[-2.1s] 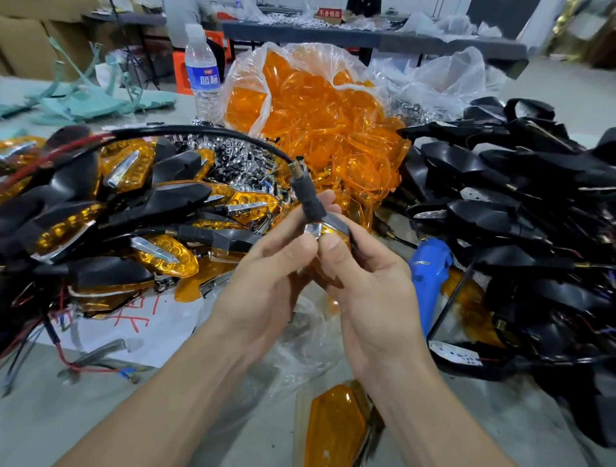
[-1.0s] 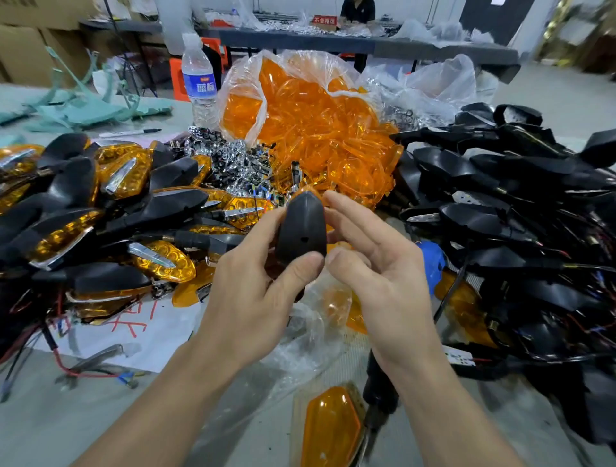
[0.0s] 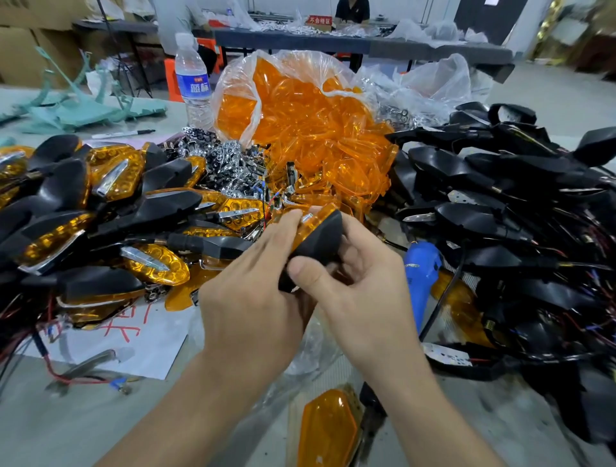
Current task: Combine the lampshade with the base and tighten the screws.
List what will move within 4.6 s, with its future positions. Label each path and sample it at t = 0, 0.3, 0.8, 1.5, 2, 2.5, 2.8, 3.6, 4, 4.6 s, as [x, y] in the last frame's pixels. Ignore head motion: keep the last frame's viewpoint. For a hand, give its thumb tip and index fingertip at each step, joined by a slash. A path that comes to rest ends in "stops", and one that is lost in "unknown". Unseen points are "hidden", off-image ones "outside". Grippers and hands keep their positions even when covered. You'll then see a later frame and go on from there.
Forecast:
black turn signal with amber lens: [314, 241] [328, 238] [313, 238] [311, 244] [308, 247] [335, 241] [326, 252] [338, 247] [321, 255] [327, 255]
left hand: [315, 253]/[291, 212] [328, 278]/[308, 193] [306, 243]/[309, 202] [299, 254]/[307, 205] [297, 253]/[301, 204] [341, 283]/[327, 203] [338, 299]/[315, 217] [316, 246]/[341, 255] [346, 279]/[327, 266] [320, 258]/[324, 219]
right hand: [295, 262]/[298, 232] [322, 250]/[316, 201] [308, 259]/[318, 226] [307, 265]/[308, 230] [299, 261]/[301, 222] [322, 248]/[323, 219] [319, 255]/[317, 225] [353, 237]/[330, 214] [326, 236]/[312, 228] [330, 251]/[310, 229]

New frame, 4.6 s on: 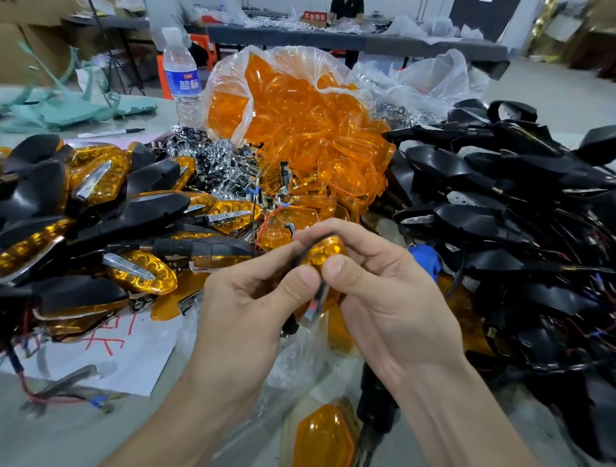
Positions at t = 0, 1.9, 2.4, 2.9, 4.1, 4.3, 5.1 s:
black turn signal with amber lens: [321, 265] [307, 264] [301, 271] [320, 256] [306, 258] [289, 275] [290, 277]
left hand: [313, 269]/[317, 225] [287, 242]/[312, 239] unknown
right hand: [324, 261]/[302, 235] [313, 267]/[285, 217] [323, 274]/[289, 226] [307, 276]/[313, 238] [326, 246]/[300, 214] [301, 262]/[281, 246] [293, 270]/[271, 246]

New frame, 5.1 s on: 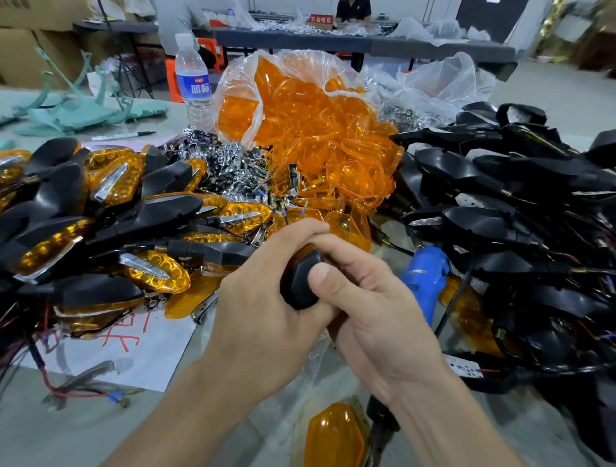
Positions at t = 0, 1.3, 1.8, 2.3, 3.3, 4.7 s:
black turn signal with amber lens: [303, 276] [137, 189] [151, 191] [165, 192] [267, 235] [281, 240]
clear plastic bag of screws: [308, 371] [258, 344] [257, 350] [256, 356] [292, 344] [292, 344]
left hand: [334, 287]/[328, 222] [158, 183]/[125, 156] unknown
right hand: [306, 270]/[285, 247] [308, 320]/[289, 312] unknown

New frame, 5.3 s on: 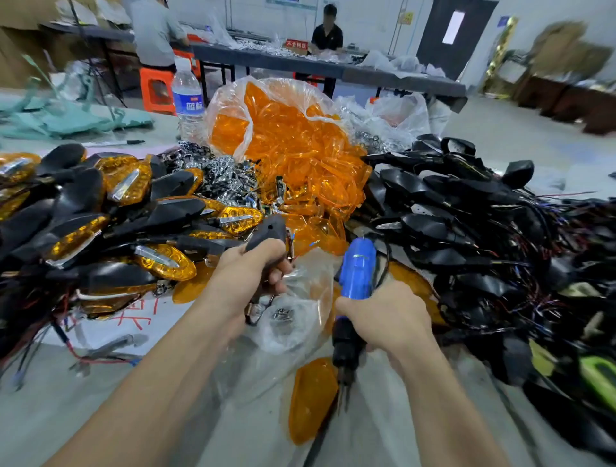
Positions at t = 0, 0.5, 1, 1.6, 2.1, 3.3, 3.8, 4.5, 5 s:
black turn signal with amber lens: [268, 237] [257, 234] [258, 236] [253, 244] [261, 254] hidden [232, 241] [134, 125] [198, 186]
blue electric screwdriver: [352, 299] [362, 274] [388, 205] [403, 228] [401, 231] hidden [445, 236] [362, 281] [356, 300]
left hand: [282, 246]/[291, 261] [270, 242]/[274, 254] [275, 250]/[272, 254] [277, 255]/[253, 257] [280, 260]/[264, 267] unknown
right hand: [336, 305]/[364, 308] [339, 260]/[345, 258] [361, 195]/[360, 168] [379, 216]/[396, 202] [380, 215]/[399, 206] unknown

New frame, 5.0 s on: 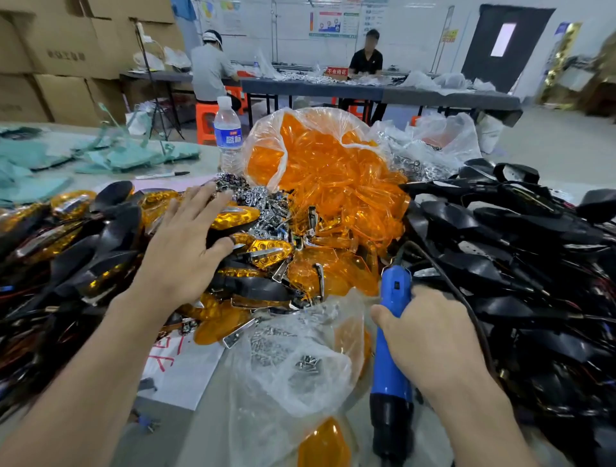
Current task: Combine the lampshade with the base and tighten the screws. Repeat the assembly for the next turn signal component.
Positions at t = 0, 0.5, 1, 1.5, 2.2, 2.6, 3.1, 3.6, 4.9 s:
blue electric screwdriver: [393, 361] [360, 366] stops
amber lens cover: [316, 273] [316, 273] [306, 282] [330, 267] [286, 275] [288, 272] [312, 279] [306, 276] [300, 304]
chrome trim strip: hidden hidden hidden hidden hidden [311, 247] [366, 282] [342, 276] [313, 294]
left hand: [231, 231]/[228, 186] [297, 267]/[300, 226] [288, 287]/[296, 282] [320, 274]/[302, 241] [287, 273]/[303, 267] [313, 294]/[303, 257] [327, 295]/[336, 270] [323, 288]/[333, 260] [283, 258]/[312, 298]
right hand: [372, 301]/[400, 312] [331, 291]/[320, 288] [304, 284]/[298, 266] [364, 265]/[355, 255] [311, 260]/[288, 260] [321, 249]/[314, 257] [386, 274]/[372, 264] [366, 280]/[353, 286] [314, 307]/[314, 280]

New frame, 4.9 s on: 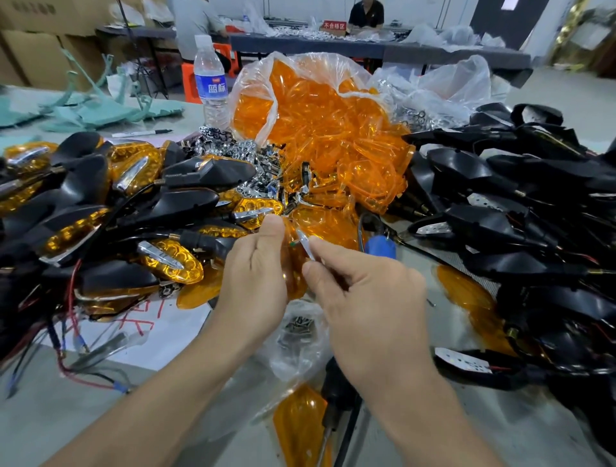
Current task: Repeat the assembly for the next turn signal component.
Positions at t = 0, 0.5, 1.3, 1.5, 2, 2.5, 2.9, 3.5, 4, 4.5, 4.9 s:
amber lens cover: [292, 258] [278, 243] [278, 240] [284, 233] [330, 238] [416, 273] [418, 293] hidden hidden hidden hidden
chrome trim strip: [306, 246] [298, 260] [290, 257] [303, 247] [339, 254] [414, 279] [419, 298] hidden hidden hidden hidden
black housing with white LED board: [479, 221] [479, 221] [479, 221] [479, 221] [479, 221] [479, 221] [482, 223] [378, 216] [303, 244] [316, 261] [327, 277]
left hand: [271, 205]/[305, 252] [290, 217]/[310, 223] [282, 222]/[302, 229] [294, 213]/[314, 222] [331, 250]/[329, 233] [331, 252]/[333, 217] [331, 260]/[342, 247] [336, 254]/[344, 232] [296, 253]/[312, 225] [319, 239]/[344, 224] [333, 252]/[356, 222]
right hand: [307, 261]/[307, 230] [290, 273]/[282, 221] [302, 265]/[283, 253] [310, 255]/[293, 245] [344, 265]/[340, 232] [428, 295]/[415, 278] [482, 230]/[485, 196] [392, 228]/[393, 219] [320, 254]/[337, 221] [338, 245]/[347, 272] [340, 249]/[324, 247]

